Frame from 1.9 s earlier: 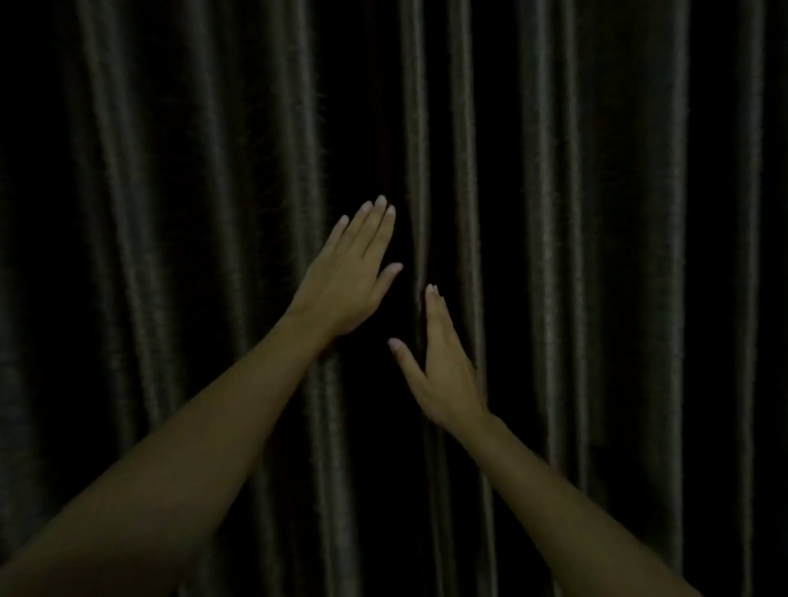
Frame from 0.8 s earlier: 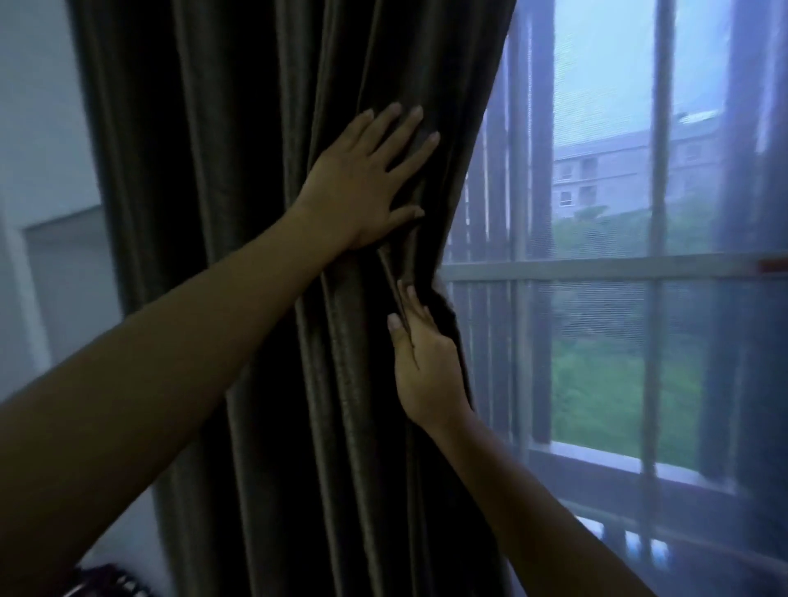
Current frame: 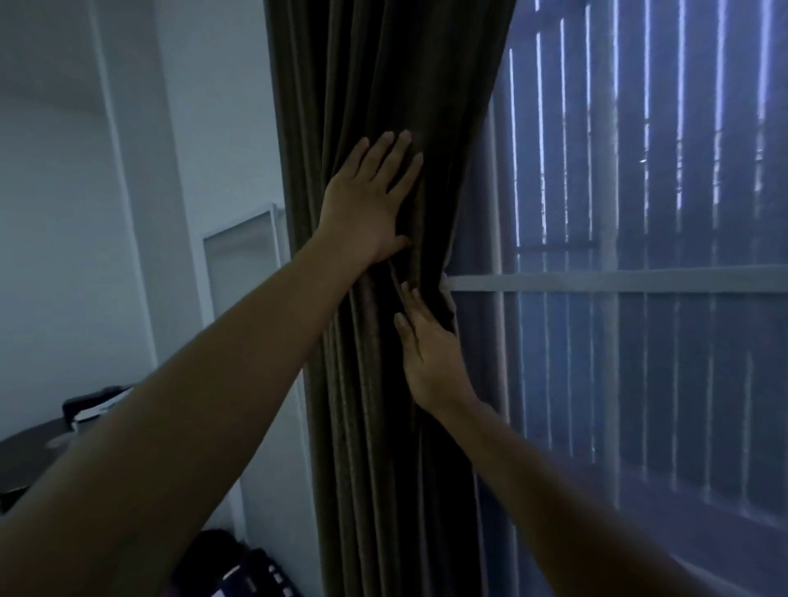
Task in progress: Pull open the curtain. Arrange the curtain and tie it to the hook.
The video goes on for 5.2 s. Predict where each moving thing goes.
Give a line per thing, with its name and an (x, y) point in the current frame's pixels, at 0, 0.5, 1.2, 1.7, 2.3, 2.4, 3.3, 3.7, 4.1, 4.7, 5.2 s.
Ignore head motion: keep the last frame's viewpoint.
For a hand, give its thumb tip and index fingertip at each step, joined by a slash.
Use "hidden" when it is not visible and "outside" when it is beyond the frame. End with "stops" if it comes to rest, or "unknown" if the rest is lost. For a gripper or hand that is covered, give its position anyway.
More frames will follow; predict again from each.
brown curtain panel: (376, 302) (323, 279) (341, 327) (379, 336) hidden hidden hidden hidden hidden hidden hidden
left hand: (414, 238)/(421, 148) (336, 254)/(339, 189) (368, 259)/(364, 201) (676, 168)/(672, 58) unknown
right hand: (399, 315)/(399, 284) (331, 313)/(334, 292) (363, 342)/(366, 344) (740, 433)/(736, 339) unknown

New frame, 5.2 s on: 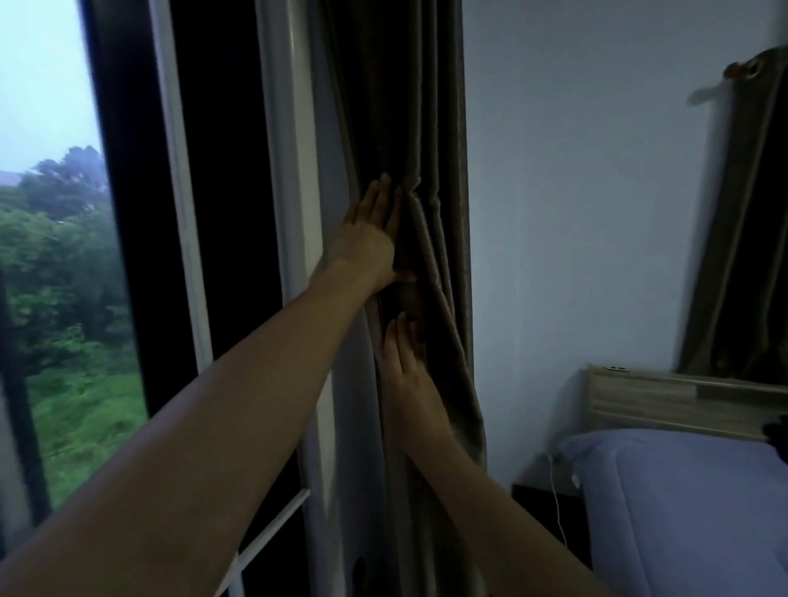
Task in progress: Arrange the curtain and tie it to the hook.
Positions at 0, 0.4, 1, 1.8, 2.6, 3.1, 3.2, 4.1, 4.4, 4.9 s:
brown curtain panel: (425, 283) (402, 327) (322, 448) (312, 564) (326, 579) (345, 544) (347, 551) (319, 559) (326, 559) (354, 558)
left hand: (417, 278)/(401, 186) (403, 287)/(383, 189) (336, 204)/(264, 116) (256, 517)/(223, 413) outside/(255, 549) outside/(289, 538) outside/(273, 537) outside/(215, 526) outside/(225, 522) (275, 593)/(263, 514)
right hand: (391, 387)/(401, 327) (364, 432)/(379, 363) (422, 541)/(383, 518) (327, 461)/(373, 387) outside outside outside (355, 520)/(403, 436) (391, 541)/(396, 469) outside

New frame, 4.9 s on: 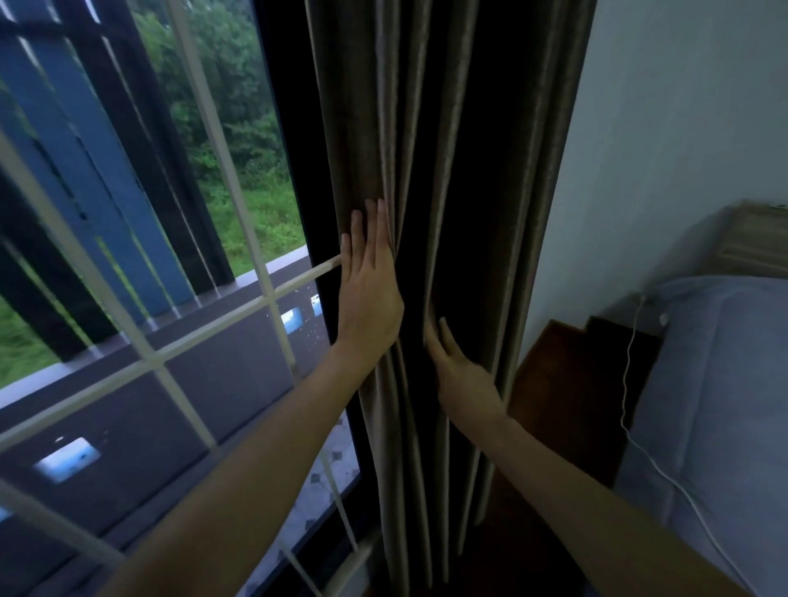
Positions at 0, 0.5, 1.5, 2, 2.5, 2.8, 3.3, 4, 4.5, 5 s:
brown curtain panel: (437, 252) (447, 239) (447, 236) (448, 228) (454, 235) (452, 235) (449, 234) (452, 236) (458, 236) (459, 239)
left hand: (379, 267)/(370, 205) (448, 252)/(380, 195) (424, 243)/(391, 193) (420, 244)/(388, 193) (433, 251)/(395, 198) (449, 264)/(394, 203) (425, 254)/(392, 203) (437, 256)/(402, 200) (448, 256)/(406, 200) (445, 270)/(406, 202)
right hand: (446, 376)/(428, 316) (438, 405)/(416, 347) (488, 272)/(496, 223) (474, 365)/(464, 298) (447, 401)/(434, 341) (435, 407)/(423, 348) (504, 268)/(543, 223) (467, 357)/(460, 301) (451, 383)/(435, 331) (430, 409)/(425, 349)

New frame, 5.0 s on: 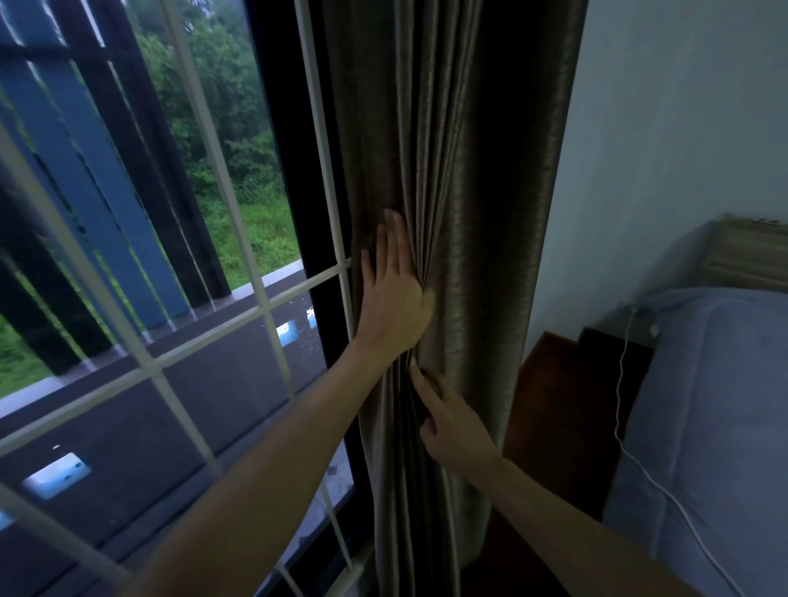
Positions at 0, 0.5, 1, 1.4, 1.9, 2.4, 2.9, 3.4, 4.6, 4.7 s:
brown curtain panel: (446, 252) (442, 248) (427, 245) (431, 239) (442, 239) (449, 246) (437, 250) (449, 245) (453, 235) (453, 239)
left hand: (433, 282)/(395, 218) (423, 286)/(397, 220) (428, 280)/(401, 217) (452, 272)/(410, 217) (456, 289)/(427, 226) (464, 305)/(436, 257) (426, 367)/(409, 334) (450, 387)/(433, 371) (451, 378)/(426, 349) (455, 379)/(436, 350)
right hand: (421, 417)/(415, 358) (501, 266)/(556, 227) (470, 355)/(460, 300) (461, 383)/(444, 330) (430, 399)/(433, 394) (448, 395)/(454, 397) (448, 407)/(449, 405) (445, 424)/(448, 416) (444, 392)/(443, 379) (445, 393)/(445, 381)

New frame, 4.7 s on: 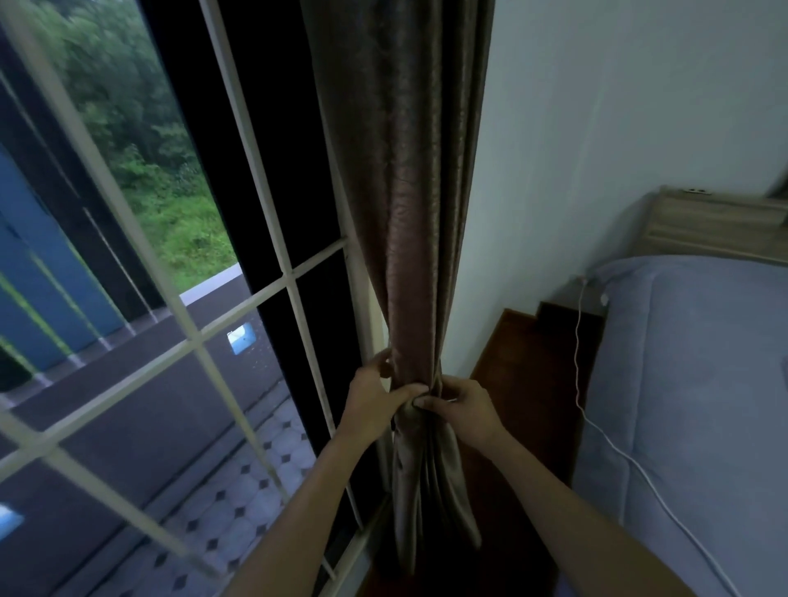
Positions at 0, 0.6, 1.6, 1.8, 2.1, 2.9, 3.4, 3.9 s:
brown curtain panel: (412, 234) (366, 254) (382, 247) (381, 243) (393, 243) (398, 242) (406, 241) (421, 240)
brown fabric curtain tieback: hidden (415, 402) (433, 384) (428, 394) (418, 432) (404, 435) (405, 407) (415, 386)
left hand: (427, 386)/(404, 356) (400, 381)/(370, 371) (419, 346)/(391, 345) (424, 344)/(388, 349) (431, 354)/(409, 355) (435, 365)/(421, 356) (421, 410)/(398, 397) (386, 371)/(384, 365)
right hand: (417, 401)/(416, 388) (416, 390)/(414, 378) (429, 390)/(420, 378) (423, 397)/(413, 387) (423, 394)/(418, 387) (404, 395)/(404, 378) (410, 386)/(415, 380) (421, 386)/(418, 366)

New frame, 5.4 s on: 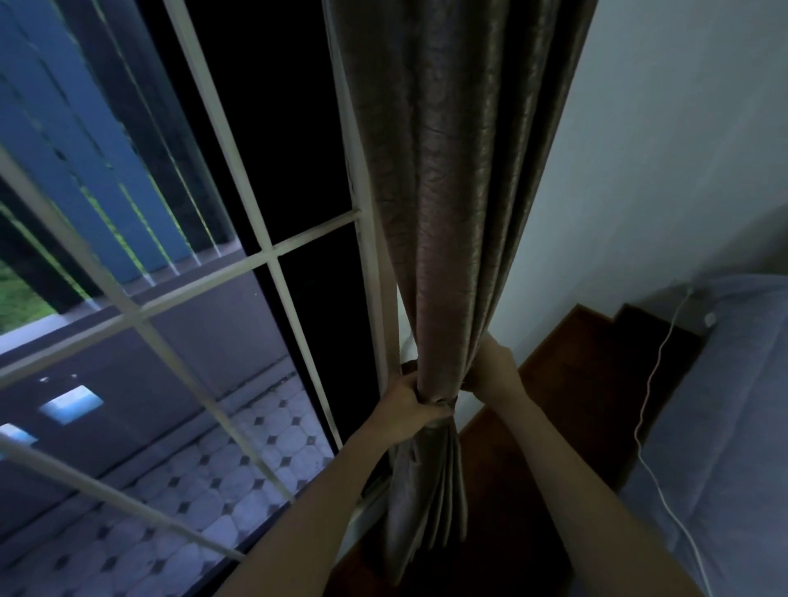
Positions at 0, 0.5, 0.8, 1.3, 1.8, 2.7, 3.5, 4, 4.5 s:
brown curtain panel: (449, 222) (454, 223) (455, 219) (454, 226) (419, 230) (419, 230) (445, 236) (564, 197) (573, 191)
brown fabric curtain tieback: (437, 401) (461, 389) (461, 396) (465, 422) (410, 421) (358, 424) (314, 424) (389, 396) (454, 352)
left hand: (457, 408)/(447, 381) (460, 407)/(450, 375) (422, 394)/(432, 380) (412, 395)/(419, 401) (423, 428)/(416, 440) (334, 459)/(323, 483) (307, 422)/(318, 414) (369, 393)/(386, 398) (430, 337)/(430, 326)
right hand: (456, 366)/(460, 352) (476, 400)/(481, 392) (471, 416)/(472, 402) (473, 451)/(469, 443) (394, 476)/(394, 434) (348, 447)/(354, 427) (338, 413)/(333, 388) (453, 396)/(448, 340) (517, 372)/(496, 341)

